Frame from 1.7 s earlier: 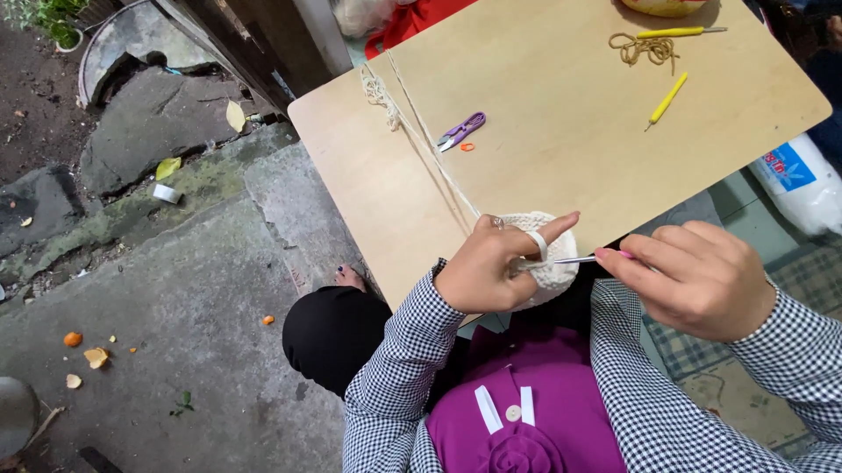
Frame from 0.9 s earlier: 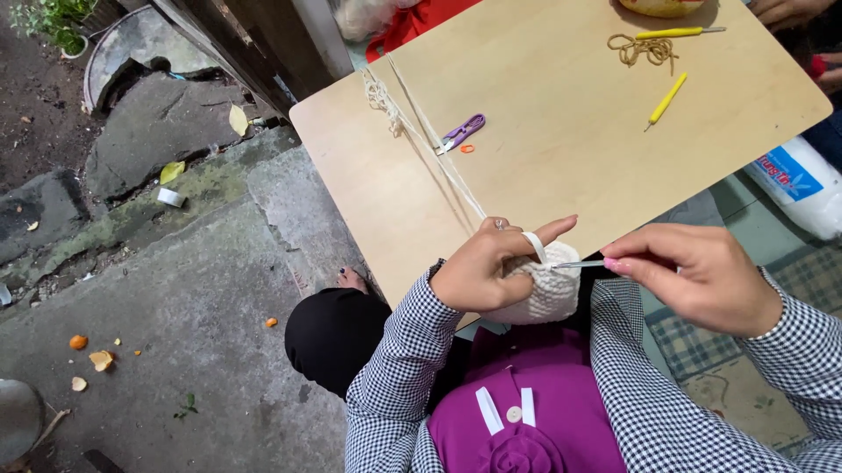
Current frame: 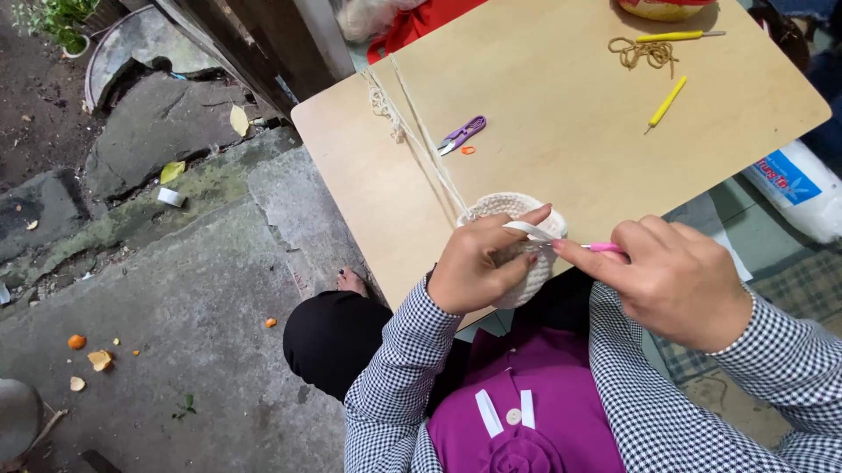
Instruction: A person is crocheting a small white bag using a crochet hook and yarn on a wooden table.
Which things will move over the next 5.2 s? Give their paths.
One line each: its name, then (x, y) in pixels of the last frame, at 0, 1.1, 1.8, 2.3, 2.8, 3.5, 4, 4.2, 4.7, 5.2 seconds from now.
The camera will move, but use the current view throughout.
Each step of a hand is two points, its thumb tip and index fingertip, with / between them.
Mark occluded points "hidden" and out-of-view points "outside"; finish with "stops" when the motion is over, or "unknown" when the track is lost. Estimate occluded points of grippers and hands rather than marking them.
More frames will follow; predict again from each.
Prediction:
white crocheted bag: (518, 247) (525, 246) (524, 259) (540, 285) (534, 285) (521, 255) (491, 226) (496, 235) (520, 235) (525, 246)
pink-handled crochet hook: (592, 247) (603, 258) (577, 246) (612, 248) (616, 268) (592, 257) (555, 239) (563, 242) (581, 262) (567, 247)
left hand: (531, 255)/(547, 214) (527, 256)/(532, 249) (555, 259)/(549, 243) (543, 274)/(527, 266) (525, 285)/(551, 278) (533, 263)/(548, 228) (533, 238)/(530, 216) (528, 252)/(520, 245) (532, 262)/(529, 261) (537, 261)/(549, 243)
right hand: (615, 244)/(557, 238) (620, 259)/(593, 255) (573, 255)/(562, 244) (625, 253)/(603, 246) (624, 275)/(614, 264) (602, 253)/(556, 247) (552, 239)/(554, 225) (557, 247)/(553, 236) (582, 264)/(561, 242) (572, 255)/(557, 245)

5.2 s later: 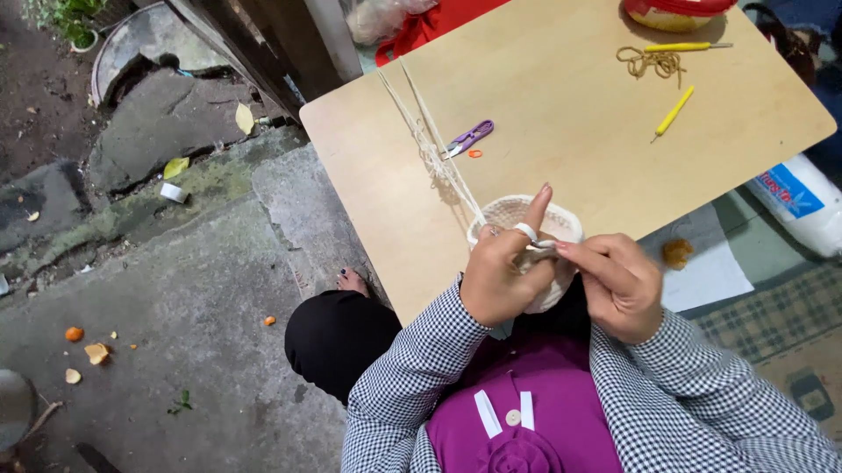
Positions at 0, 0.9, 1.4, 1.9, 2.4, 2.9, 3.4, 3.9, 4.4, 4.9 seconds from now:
white crocheted bag: (529, 247) (527, 253) (532, 250) (513, 241) (514, 234) (517, 233) (517, 240) (536, 265) (538, 269) (533, 271)
pink-handled crochet hook: (571, 248) (608, 262) (581, 250) (594, 260) (565, 249) (604, 258) (582, 255) (588, 252) (608, 258) (609, 260)
left hand: (541, 262)/(553, 244) (520, 280)/(528, 275) (547, 275)/(559, 228) (536, 265)/(548, 253) (551, 251)/(544, 241) (536, 259)/(535, 247) (565, 259)/(561, 224) (546, 271)/(565, 199) (538, 282)/(521, 262) (532, 286)/(517, 260)
right hand: (576, 257)/(561, 247) (633, 264)/(601, 258) (597, 262)/(563, 248) (604, 258)/(564, 249) (571, 250)/(573, 237) (619, 259)/(597, 258) (582, 253)/(572, 234) (592, 254)/(589, 246) (627, 258)/(597, 251) (618, 265)/(595, 258)

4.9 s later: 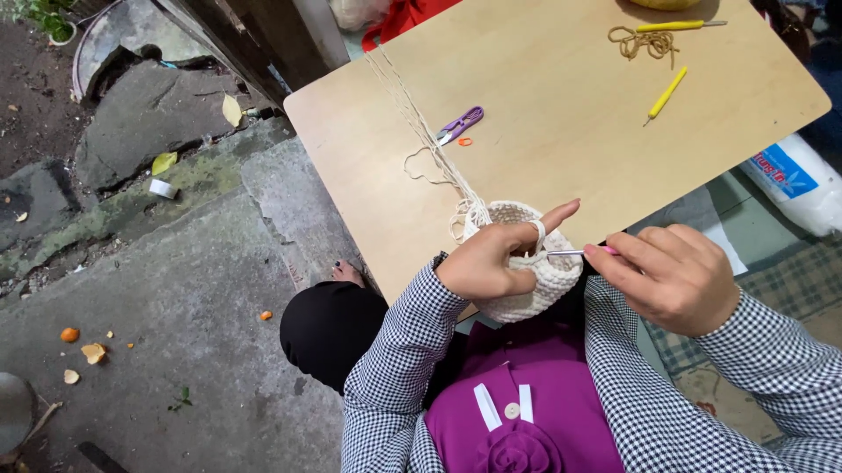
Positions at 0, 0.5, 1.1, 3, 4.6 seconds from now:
white crocheted bag: (526, 263) (529, 263) (534, 261) hidden (694, 267)
white yarn strands: (437, 152) (438, 152) (435, 151) (474, 171) (557, 92)
left hand: (525, 278)/(510, 252) (530, 281)/(526, 267) (549, 271)/(542, 257) (286, 167)/(319, 155) unknown
right hand: (612, 256)/(589, 249) (613, 271)/(599, 257) (594, 253)/(579, 249) unknown

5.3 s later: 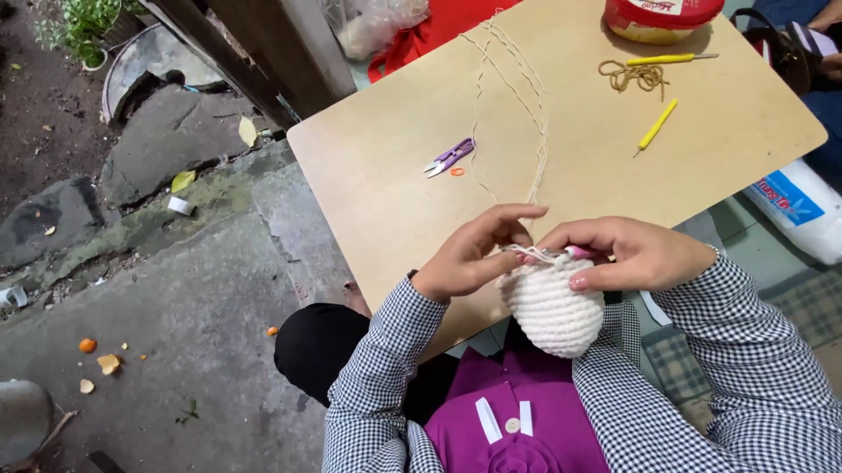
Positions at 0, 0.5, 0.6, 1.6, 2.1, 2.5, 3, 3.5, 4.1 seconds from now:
white crocheted bag: (554, 300) (486, 212) (490, 208) (505, 219) (493, 236) (482, 247) (478, 237) (477, 237) (477, 230)
pink-handled crochet hook: (576, 251) (547, 241) (547, 246) (555, 253) (546, 264) (529, 279) (528, 270) (523, 267) (531, 265)
white yarn strands: (533, 125) (481, 106) (480, 103) (479, 118) (471, 124) (468, 125) stops
left hand: (525, 260)/(539, 216) (509, 261)/(512, 227) (524, 262)/(519, 216) (508, 261)/(508, 241) (498, 272)/(497, 261) (488, 233)/(507, 246) (475, 226)/(482, 220) (490, 226)/(505, 210) (496, 279)/(504, 252)
right hand: (568, 285)/(533, 262) (534, 249)/(522, 239) (537, 260)/(529, 229) (576, 252)/(527, 245) (545, 273)/(524, 252) (531, 285)/(501, 270) (530, 276)/(499, 258) (522, 276)/(498, 247) (521, 268)/(510, 261)

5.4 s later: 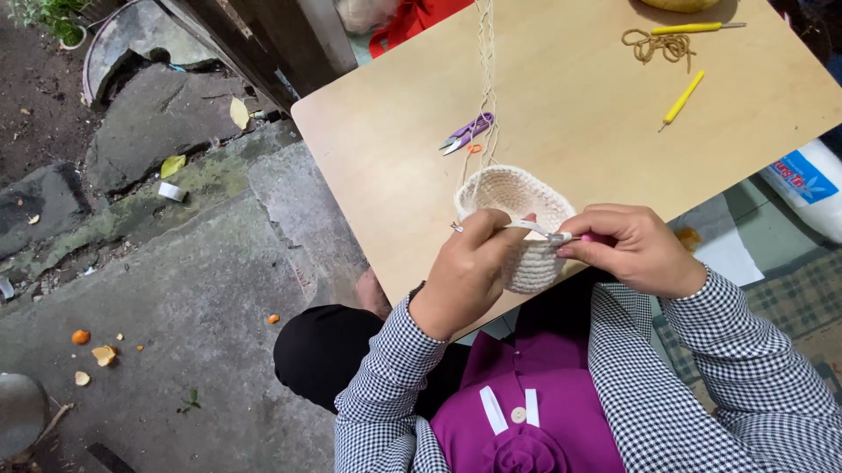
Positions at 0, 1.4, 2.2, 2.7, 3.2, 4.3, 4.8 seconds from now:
white crocheted bag: (517, 226) (513, 221) (497, 214) (506, 217) (532, 207) stops
pink-handled crochet hook: (584, 238) (586, 255) (559, 243) (590, 250) (580, 257) (589, 258) (574, 267)
white yarn strands: (487, 95) (477, 100) (467, 96) (463, 102) (464, 105) (469, 108) (466, 100)
left hand: (517, 244)/(527, 224) (522, 266)/(536, 255) (544, 245)/(543, 210) (538, 258)/(531, 247) (548, 259)/(566, 220) (566, 270)/(573, 216) (559, 257)/(569, 212)
right hand: (563, 251)/(554, 243) (594, 249)/(548, 248) (558, 244)/(561, 228) (592, 255)/(570, 249) (581, 263)/(558, 243) (593, 264)/(588, 256) (577, 270)/(589, 266)

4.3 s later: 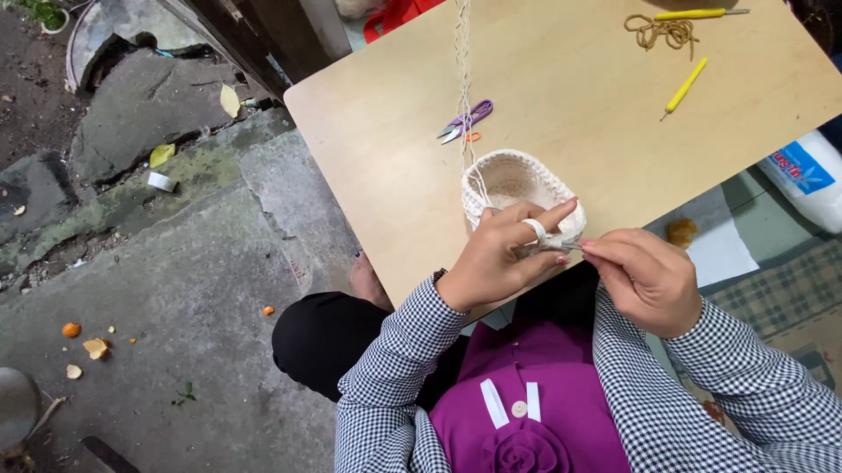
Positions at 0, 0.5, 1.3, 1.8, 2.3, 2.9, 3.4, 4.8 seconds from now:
white crocheted bag: (522, 204) (526, 201) (518, 217) (512, 220) (517, 219) (509, 229) (494, 220) (505, 223)
pink-handled crochet hook: (587, 248) (572, 257) (588, 247) (603, 261) (576, 265) (592, 251) (588, 246) (576, 244)
white yarn strands: (466, 95) (463, 86) (467, 100) (469, 96) (468, 94) (449, 105) (440, 96) (438, 96)
left hand: (564, 261)/(572, 205) (557, 248)/(567, 201) (535, 267)/(564, 216) (525, 271)/(539, 261) (554, 278)/(555, 263) (534, 257)/(551, 213) (540, 240)/(554, 205) (547, 252)/(571, 210)
right hand: (591, 254)/(587, 246) (575, 261)/(587, 257) (610, 254)/(590, 248) (628, 270)/(602, 259) (577, 269)/(557, 245) (620, 247)/(557, 247) (592, 248)/(554, 236) (575, 247)/(556, 225)

